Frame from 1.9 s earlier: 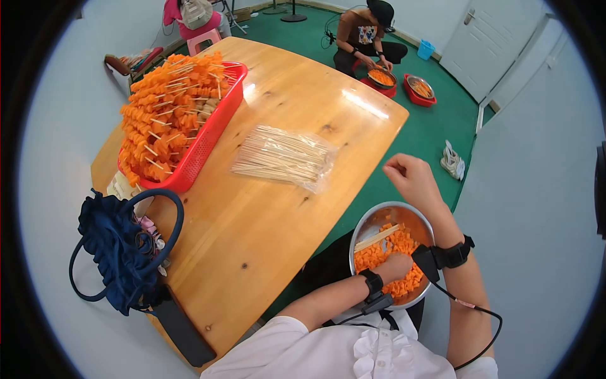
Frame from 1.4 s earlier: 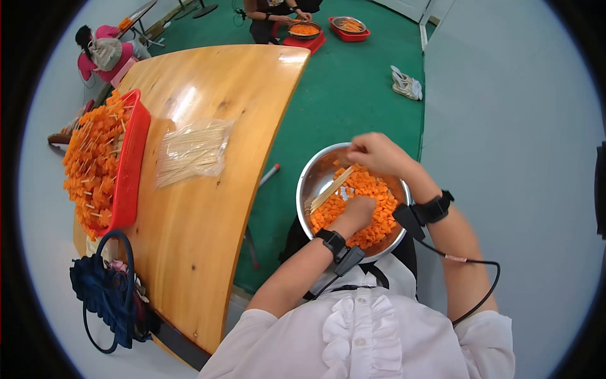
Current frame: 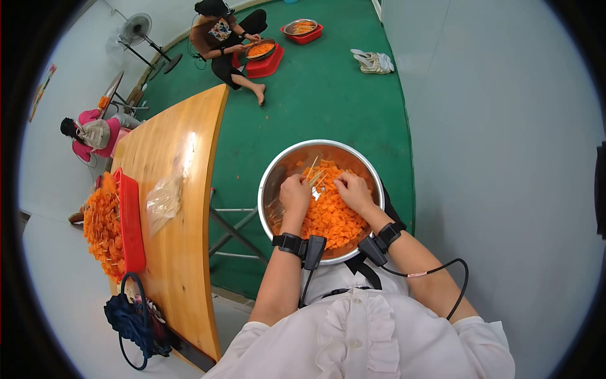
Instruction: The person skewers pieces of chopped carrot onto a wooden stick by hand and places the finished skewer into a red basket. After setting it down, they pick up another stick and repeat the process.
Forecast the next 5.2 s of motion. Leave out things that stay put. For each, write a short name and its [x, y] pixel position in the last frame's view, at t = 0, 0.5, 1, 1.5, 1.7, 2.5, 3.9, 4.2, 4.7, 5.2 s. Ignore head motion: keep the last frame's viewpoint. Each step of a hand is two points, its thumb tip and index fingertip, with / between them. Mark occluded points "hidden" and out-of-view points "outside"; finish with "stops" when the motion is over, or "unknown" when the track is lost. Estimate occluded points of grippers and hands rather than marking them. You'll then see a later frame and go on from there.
wooden skewer: [312, 169] [316, 186] [322, 173] [323, 178] [318, 184] [315, 186] [318, 188] [319, 187] [319, 180] [317, 180]
carrot piece: hidden hidden hidden hidden [294, 177] [294, 175] [300, 179] [302, 177] [330, 186] hidden
left hand: [305, 179]/[303, 178] [313, 188]/[316, 187] [316, 195]/[316, 190] [313, 196]/[312, 190] [294, 176]/[292, 172] [289, 175]/[291, 172] [298, 180]/[299, 175] [302, 179]/[303, 174] [326, 189]/[326, 183] [317, 185]/[319, 178]
right hand: [336, 180]/[338, 181] [317, 202]/[319, 198] [332, 190]/[333, 193] [338, 191]/[337, 192] [335, 193]/[334, 194] [333, 194]/[331, 192] [330, 195]/[329, 200] [329, 195]/[333, 198] stops

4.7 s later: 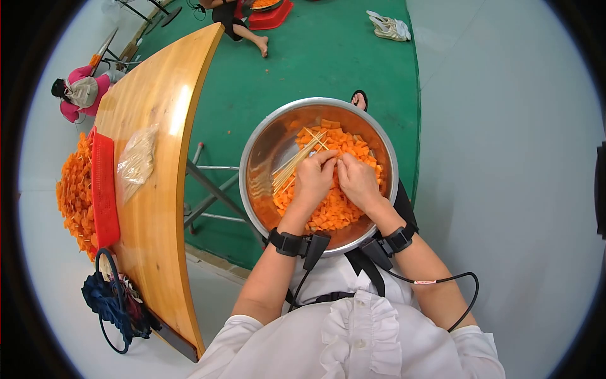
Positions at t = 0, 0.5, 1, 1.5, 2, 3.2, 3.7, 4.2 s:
wooden skewer: [325, 147] [322, 147] [326, 135] [328, 137] [315, 151] [314, 156] [316, 155] [321, 144]
carrot piece: hidden hidden hidden hidden [285, 140] [283, 140] [286, 138] [338, 157]
left hand: [332, 159]/[333, 151] [321, 153]/[324, 144] [304, 145]/[309, 137] [318, 184]/[316, 176] [285, 143]/[282, 135] [282, 144]/[281, 136] [287, 141]/[287, 133] [310, 147]/[316, 135]
right hand: [338, 162]/[342, 165] [338, 163]/[342, 167] [348, 156]/[348, 159] [351, 156]/[354, 164] [341, 163]/[347, 172] [339, 169]/[347, 177] [336, 169]/[344, 177] [340, 161]/[345, 167]

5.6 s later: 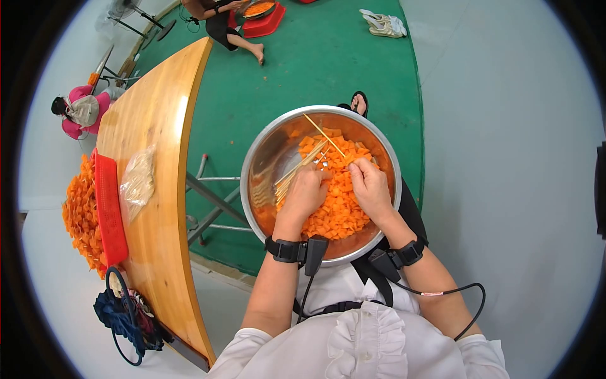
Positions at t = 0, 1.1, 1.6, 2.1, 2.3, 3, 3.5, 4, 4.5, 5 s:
wooden skewer: [329, 140] [314, 168] [314, 168] [313, 169] [314, 169] [313, 158] [317, 153] [335, 136] [327, 142] [312, 163]
carrot piece: [347, 161] [337, 180] [336, 180] [336, 181] [337, 180] hidden hidden hidden hidden hidden
carrot piece: hidden [285, 152] [285, 153] [286, 153] [288, 153] [313, 156] [331, 163] [351, 153] [345, 157] [334, 175]
left hand: [324, 186]/[327, 175] [284, 156]/[281, 150] [285, 157]/[281, 151] [285, 158]/[282, 151] [288, 157]/[285, 150] [312, 162]/[308, 151] [322, 169]/[327, 154] [298, 163]/[299, 150] [321, 181]/[322, 176] [290, 156]/[287, 147]
right hand: [352, 165]/[354, 170] [343, 183]/[347, 188] [342, 183]/[350, 191] [342, 185]/[348, 191] [342, 184]/[349, 192] [339, 176]/[345, 183] [341, 173]/[347, 179] [355, 160]/[356, 168] [350, 166]/[354, 172] [341, 179]/[345, 185]

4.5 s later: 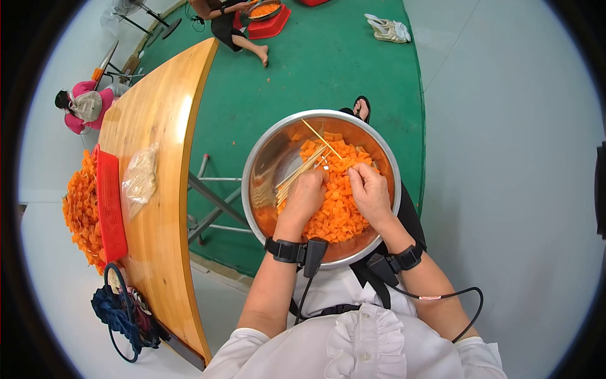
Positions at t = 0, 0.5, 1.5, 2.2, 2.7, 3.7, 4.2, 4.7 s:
wooden skewer: [329, 146] [314, 166] [313, 173] [318, 174] [322, 171] [329, 158] [329, 155] [320, 166]
carrot piece: [346, 162] [335, 179] [333, 185] hidden hidden hidden hidden hidden
carrot piece: hidden [291, 158] [287, 157] [294, 161] [294, 158] [338, 168] [341, 166] [334, 175]
left hand: [321, 185]/[322, 180] [292, 159]/[289, 150] [287, 159]/[284, 154] [290, 165]/[291, 157] [293, 163]/[294, 154] [325, 172]/[333, 159] [322, 185]/[328, 178] [296, 155]/[293, 148]
right hand: [351, 170]/[354, 176] [342, 183]/[345, 189] [340, 190]/[347, 196] [342, 191]/[348, 193] [346, 187]/[348, 191] [347, 179]/[353, 183] [350, 174]/[356, 183] [345, 182]/[351, 188]

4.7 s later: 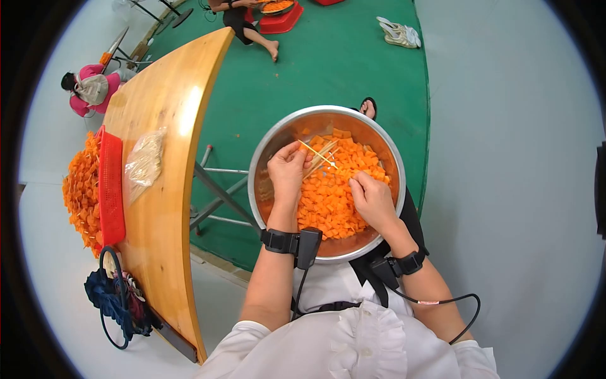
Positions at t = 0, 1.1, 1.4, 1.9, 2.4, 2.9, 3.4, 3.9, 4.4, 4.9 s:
wooden skewer: [328, 161] [326, 170] [326, 170] [327, 169] [329, 154] [337, 148] [334, 156] [326, 163] stops
carrot piece: [303, 148] [299, 150] [300, 150] [311, 153] [338, 164] [345, 157] [341, 164] [336, 170] [334, 171] hidden
left hand: [304, 149]/[301, 142] [297, 154]/[296, 146] [298, 155]/[297, 146] [306, 157]/[304, 146] [324, 167]/[331, 157] [304, 156]/[308, 148] [326, 175]/[326, 171] [299, 147]/[296, 146] stops

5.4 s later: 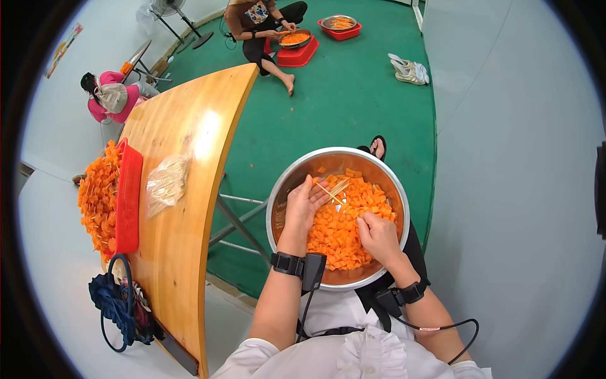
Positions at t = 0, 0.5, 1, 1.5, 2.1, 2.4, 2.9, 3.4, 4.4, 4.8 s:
wooden skewer: [338, 200] [335, 202] [337, 205] [340, 195] [348, 191] [347, 193] [345, 194] [333, 203] stops
carrot piece: [315, 181] [313, 184] [314, 186] [346, 201] [353, 197] [352, 199] [350, 199] [338, 207] stops
left hand: [307, 175]/[318, 178] [310, 180]/[320, 181] [311, 183]/[321, 184] [337, 192]/[347, 196] [326, 200]/[329, 196] [326, 207]/[329, 203] [322, 211]/[325, 208] [305, 180]/[308, 179] stops

